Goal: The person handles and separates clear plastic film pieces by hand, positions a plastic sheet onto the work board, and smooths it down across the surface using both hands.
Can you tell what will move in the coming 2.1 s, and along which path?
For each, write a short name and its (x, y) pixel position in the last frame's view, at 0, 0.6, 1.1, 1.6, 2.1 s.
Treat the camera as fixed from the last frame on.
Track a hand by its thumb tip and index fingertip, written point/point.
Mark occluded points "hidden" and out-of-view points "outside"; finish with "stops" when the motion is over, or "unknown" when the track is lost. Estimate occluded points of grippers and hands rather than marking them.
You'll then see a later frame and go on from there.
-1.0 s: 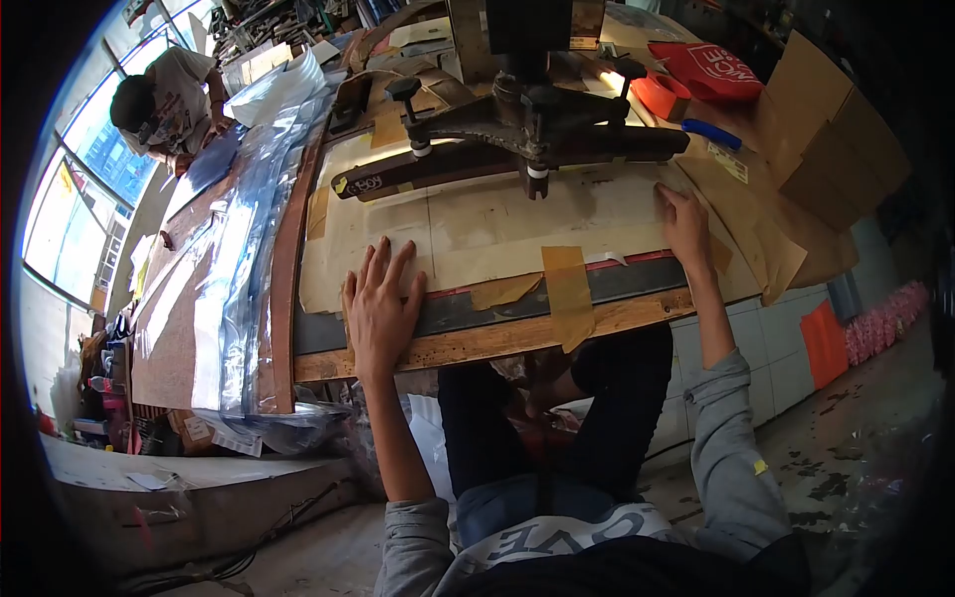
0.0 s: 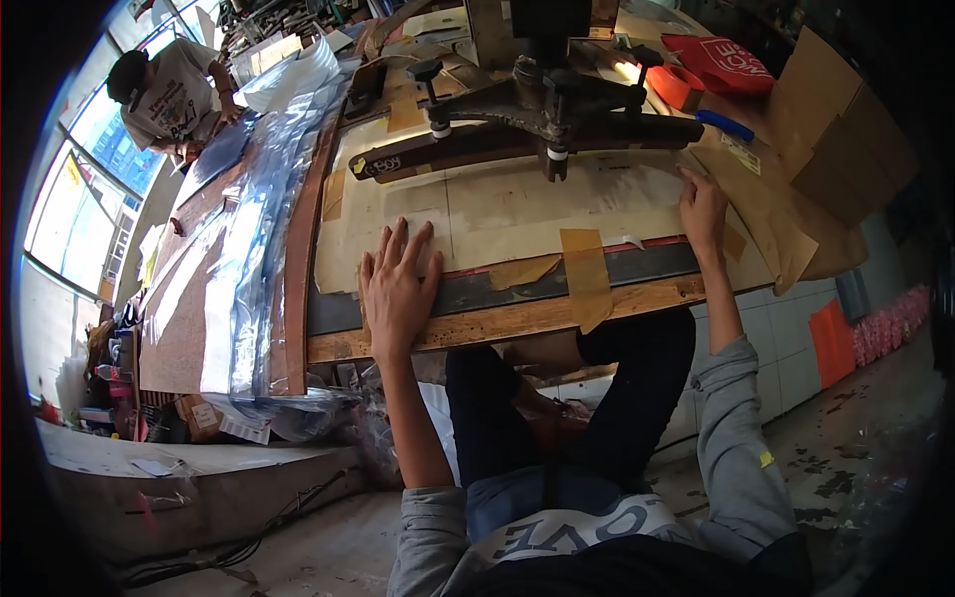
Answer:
clear plastic film sheet: (549, 212) (553, 212) (557, 214) (565, 255) (575, 248)
left hand: (434, 256)/(425, 226) (432, 256)/(424, 225) (432, 256)/(418, 226) (440, 276)/(427, 257) (433, 247)/(431, 233)
right hand: (691, 183)/(684, 169) (694, 184)/(684, 179) (710, 191)/(698, 187) (745, 275)/(735, 261) (738, 258)/(739, 257)

